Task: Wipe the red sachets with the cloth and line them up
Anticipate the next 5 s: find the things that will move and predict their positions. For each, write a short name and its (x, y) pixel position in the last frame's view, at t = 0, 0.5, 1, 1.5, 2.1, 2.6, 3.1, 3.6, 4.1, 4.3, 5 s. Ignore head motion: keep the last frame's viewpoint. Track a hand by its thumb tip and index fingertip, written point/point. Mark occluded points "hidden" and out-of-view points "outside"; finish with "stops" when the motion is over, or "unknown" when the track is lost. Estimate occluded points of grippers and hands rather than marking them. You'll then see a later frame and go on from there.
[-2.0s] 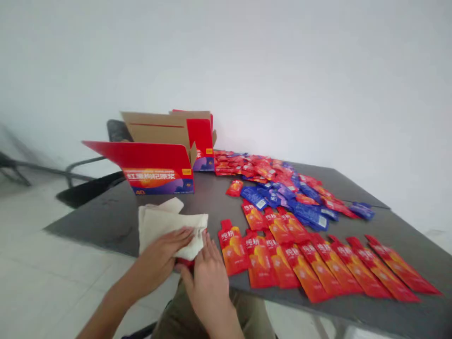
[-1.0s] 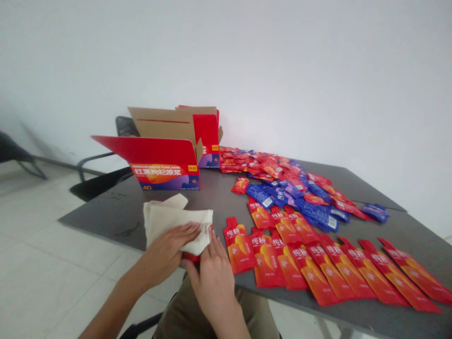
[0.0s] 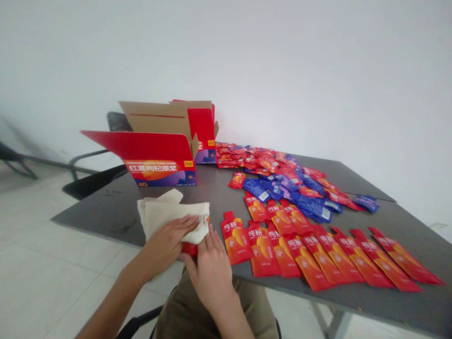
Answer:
white cloth: (172, 218) (155, 208) (152, 207) (154, 207) (154, 208) (155, 208) (156, 208) (158, 209) (157, 208) (155, 207) (173, 212)
red sachet: (191, 243) (194, 233) (202, 224) (336, 223) (343, 221) stops
red sachet: hidden hidden hidden hidden hidden hidden hidden (225, 163) (215, 166) (207, 209) (199, 235)
left hand: (178, 240)/(201, 223) (162, 231)/(182, 214) (163, 228)/(181, 212) (164, 228)/(182, 212) (163, 228)/(182, 212) (163, 229)/(183, 213) (163, 230)/(182, 212) (161, 232)/(182, 213) (163, 230)/(183, 213) (162, 229)/(182, 214) (175, 228)/(194, 211)
right hand: (182, 255)/(198, 230) (173, 262)/(188, 230) (198, 243)/(189, 230) (345, 232)/(350, 219) (267, 183)/(266, 178) (237, 192)/(233, 180) (234, 170)/(236, 166) (227, 168)/(226, 169) (222, 167)/(224, 171) (220, 211)/(216, 212) (199, 239)/(197, 216)

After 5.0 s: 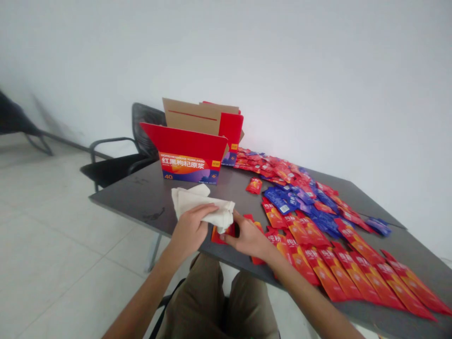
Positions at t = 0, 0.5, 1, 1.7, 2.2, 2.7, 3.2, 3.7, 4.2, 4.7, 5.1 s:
white cloth: (202, 206) (207, 204) (205, 204) (202, 207) (205, 201) (206, 203) (205, 210) (203, 219) (204, 217) (205, 209) (204, 213)
red sachet: (222, 232) (227, 231) (227, 232) (226, 232) (227, 229) (228, 230) (224, 231) (229, 222) (229, 219) (227, 231) (227, 233)
left hand: (203, 221)/(221, 209) (214, 223)/(234, 214) (214, 227)/(231, 219) (210, 229)/(227, 218) (211, 226)/(228, 213) (212, 227)/(229, 214) (209, 234)/(226, 222) (210, 240)/(231, 229) (211, 240)/(232, 227) (216, 232)/(234, 222) (213, 236)/(232, 225)
right hand: (223, 236)/(221, 213) (222, 245)/(222, 213) stops

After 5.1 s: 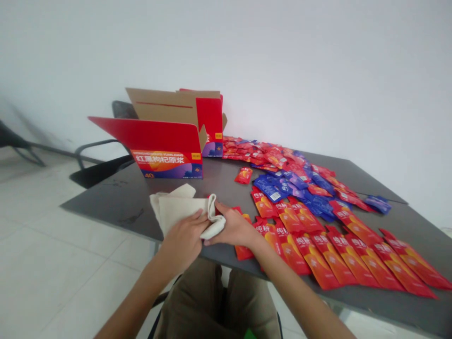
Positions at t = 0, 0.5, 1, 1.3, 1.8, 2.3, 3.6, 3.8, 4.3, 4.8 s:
white cloth: (185, 211) (188, 202) (190, 198) (185, 208) (187, 200) (187, 199) (190, 202) (183, 214) (185, 204) (189, 200)
red sachet: (210, 230) (211, 228) (210, 227) (209, 229) (211, 226) (210, 227) (210, 228) (214, 216) (211, 227) (212, 227)
left hand: (196, 234)/(218, 221) (199, 225)/(218, 211) (198, 222)/(218, 209) (198, 232)/(218, 218) (198, 224)/(216, 209) (197, 223)/(214, 208) (195, 227)/(216, 212) (194, 237)/(214, 221) (195, 228)/(214, 212) (199, 223)/(217, 209)

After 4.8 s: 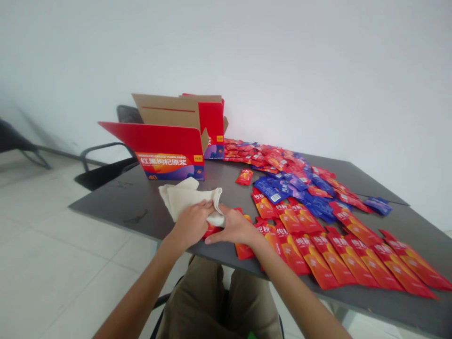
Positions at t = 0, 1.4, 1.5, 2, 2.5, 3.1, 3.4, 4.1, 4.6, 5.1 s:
white cloth: (191, 201) (188, 209) (180, 222) (183, 209) (184, 200) (154, 200) (155, 199) (156, 200) (157, 199) (166, 196)
red sachet: (213, 227) (210, 230) (212, 217) (208, 229) (209, 226) (206, 209) (245, 193) (289, 204) (214, 199) (213, 201)
left hand: (200, 223)/(218, 209) (196, 233)/(214, 218) (191, 241)/(212, 224) (193, 232)/(212, 216) (192, 225)/(209, 210) (165, 217)/(180, 203) (165, 216)/(179, 203) (166, 216)/(179, 202) (166, 219)/(180, 203) (180, 201)/(193, 187)
right hand: (205, 243)/(206, 211) (205, 245)/(208, 213) (206, 246)/(207, 213) (205, 245)/(206, 211) (205, 243)/(206, 207) (198, 226)/(199, 215) (264, 206)/(252, 196) (307, 211)/(300, 209) (225, 209)/(225, 199) (212, 212)/(212, 200)

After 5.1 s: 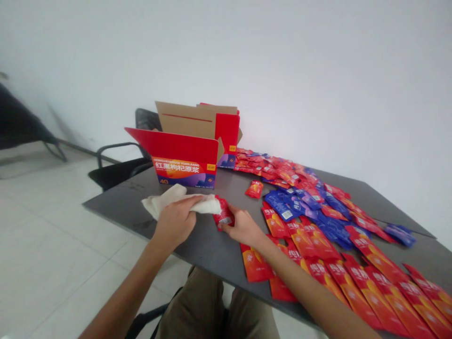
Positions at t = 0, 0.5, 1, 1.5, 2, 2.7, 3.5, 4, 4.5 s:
white cloth: (178, 202) (199, 202) (199, 201) (198, 203) (198, 205) (197, 200) (197, 200) (198, 207) (198, 209)
red sachet: (222, 212) (224, 218) (225, 217) (223, 220) (223, 221) (223, 218) (222, 218) hidden hidden
left hand: (191, 209)/(204, 196) (214, 216)/(224, 206) (215, 217)/(224, 207) (212, 221)/(226, 209) (214, 221)/(225, 209) (212, 217)/(221, 206) (212, 216)/(222, 205) (215, 222)/(226, 210) (215, 223)/(228, 211)
right hand: (221, 223)/(221, 210) (224, 226)/(223, 222) stops

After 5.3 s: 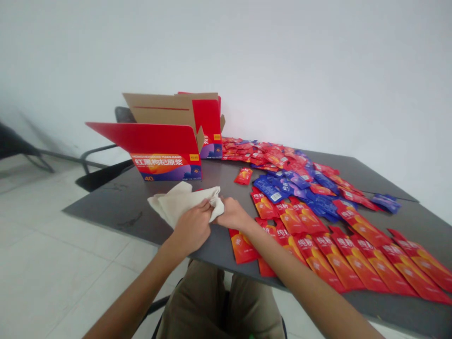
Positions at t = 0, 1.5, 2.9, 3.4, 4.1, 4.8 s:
white cloth: (184, 203) (186, 202) (185, 196) (183, 192) (185, 195) (185, 205)
red sachet: hidden hidden (213, 210) (213, 206) (214, 208) (202, 195)

